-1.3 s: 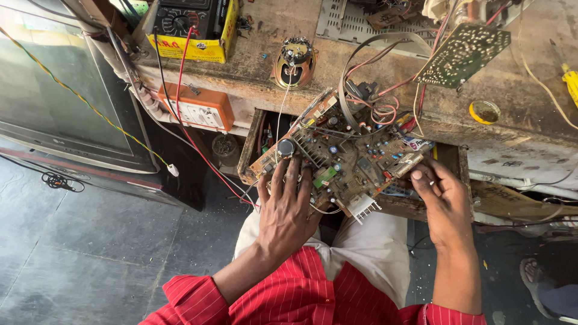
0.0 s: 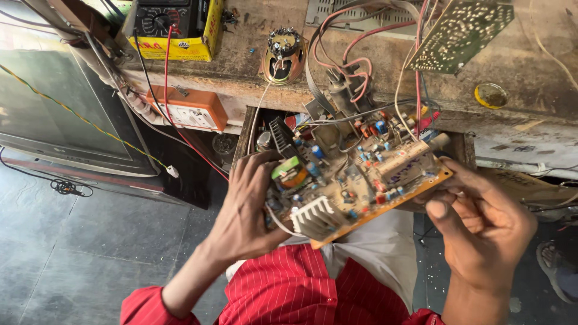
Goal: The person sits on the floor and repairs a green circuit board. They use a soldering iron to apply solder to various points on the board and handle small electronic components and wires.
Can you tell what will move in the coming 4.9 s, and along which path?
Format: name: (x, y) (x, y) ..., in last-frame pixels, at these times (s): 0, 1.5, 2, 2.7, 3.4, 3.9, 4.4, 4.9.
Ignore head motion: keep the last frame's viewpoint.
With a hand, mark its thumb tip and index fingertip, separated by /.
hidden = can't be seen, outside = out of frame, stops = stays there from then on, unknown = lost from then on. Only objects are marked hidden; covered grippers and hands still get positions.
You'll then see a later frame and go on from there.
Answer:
large green circuit board: (352, 172) (298, 116) (302, 114) (301, 112) (301, 111) stops
left hand: (295, 220)/(279, 161) (248, 136)/(269, 129) (251, 135)/(273, 129) (250, 139)/(272, 134) (251, 139)/(273, 131) (253, 140)/(274, 131) stops
right hand: (431, 201)/(448, 163) outside outside outside outside outside outside outside

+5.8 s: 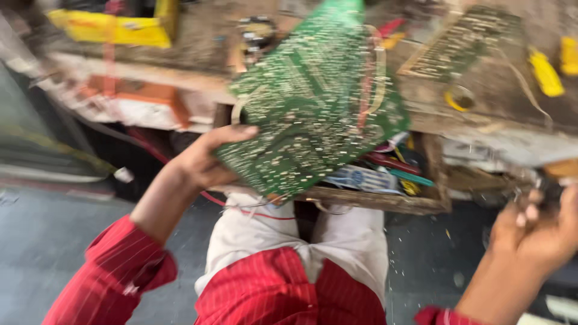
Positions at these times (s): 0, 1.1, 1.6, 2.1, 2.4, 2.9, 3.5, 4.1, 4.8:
large green circuit board: (318, 113) (304, 99) (306, 100) (305, 99) stops
black-handled soldering iron: (528, 181) (372, 192) (369, 203) (368, 206) (362, 213) (366, 204) (364, 207) stops
left hand: (247, 132)/(273, 133) (250, 126)/(286, 128) (253, 127)/(283, 127) stops
right hand: (571, 191)/(556, 194) (406, 201)/(397, 201) (395, 218)/(404, 212) (394, 222)/(401, 221) (382, 231)/(391, 221) (391, 218)/(388, 211) (389, 222)/(388, 214) stops

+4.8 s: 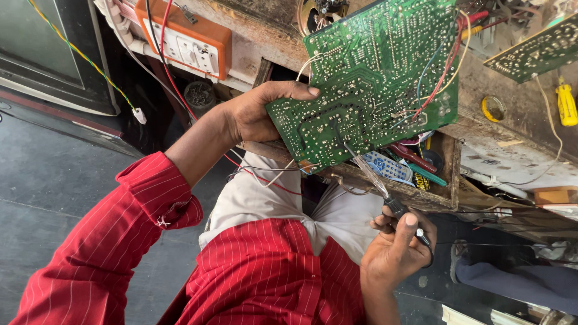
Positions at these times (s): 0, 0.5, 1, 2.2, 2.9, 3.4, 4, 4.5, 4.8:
black-handled soldering iron: (387, 199) (390, 198) (412, 202) (385, 200) (394, 201) (386, 198) (401, 205) (419, 217) (406, 212)
right hand: (412, 218)/(410, 211) (413, 216)/(411, 209) (441, 221)/(432, 216) (408, 220)/(404, 215) (420, 224)/(414, 218) (411, 219)/(406, 210) (423, 235)/(426, 221) (442, 253)/(439, 237) (427, 239)/(425, 228)

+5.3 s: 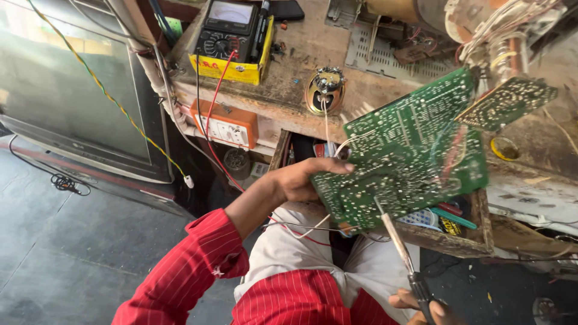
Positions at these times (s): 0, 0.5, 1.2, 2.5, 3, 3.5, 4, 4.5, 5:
large green circuit board: (406, 153) (404, 158) (393, 156) stops
black-handled soldering iron: (413, 274) (391, 247) (452, 270) (427, 255) (457, 268) (450, 265) stops
small green solder wire spool: hidden hidden hidden (356, 254) (339, 224) stops
left hand: (347, 169)/(366, 172) (337, 174)/(328, 168) (293, 178)/(299, 171) (368, 259)/(369, 255) (353, 220)/(351, 214) stops
right hand: (400, 272)/(416, 253) (360, 274)/(379, 270) (423, 292)/(442, 294) (421, 287)/(434, 274) (492, 293)/(483, 280) (481, 287)/(477, 275) stops

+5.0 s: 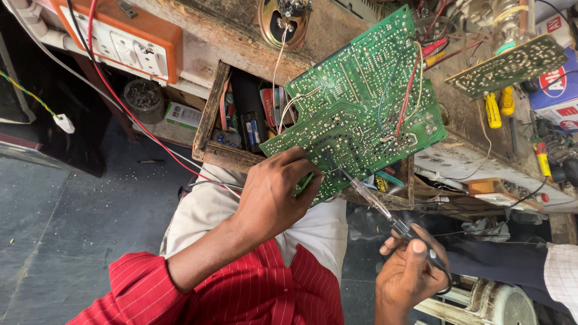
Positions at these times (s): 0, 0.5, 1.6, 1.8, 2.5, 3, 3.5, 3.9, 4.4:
small green solder wire spool: (303, 183) (301, 181) (308, 184) (308, 185) (308, 184) (308, 183) (243, 149) (230, 133) (231, 132)
left hand: (319, 178)/(315, 174) (317, 178)/(314, 171) (323, 179)/(318, 176) (323, 178)/(318, 176) (323, 178)/(318, 175) (324, 178)/(318, 174) (269, 140)/(263, 136) (257, 126)/(251, 123) (257, 125)/(250, 122)

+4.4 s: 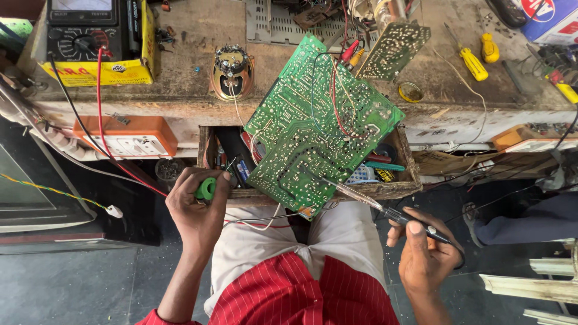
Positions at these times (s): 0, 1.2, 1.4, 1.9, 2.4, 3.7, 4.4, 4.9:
black-handled soldering iron: (383, 209) (379, 209) (386, 211) (381, 211) (379, 214) (468, 193) (470, 143) (467, 185)
small green solder wire spool: (207, 189) (206, 190) (207, 189) (206, 190) (205, 191) (226, 173) stops
left hand: (226, 175)/(221, 175) (225, 177)/(221, 176) (225, 177)/(221, 176) (224, 176)/(220, 176) (225, 177)/(221, 176) (237, 164)/(234, 160) (239, 167)/(234, 165) (241, 169)/(235, 165)
right hand: (413, 224)/(409, 211) (410, 225)/(406, 213) (413, 227)/(408, 217) (409, 227)/(406, 214) (406, 229)/(403, 217) (507, 218)/(489, 213) (493, 160)/(478, 161) (503, 207)/(484, 206)

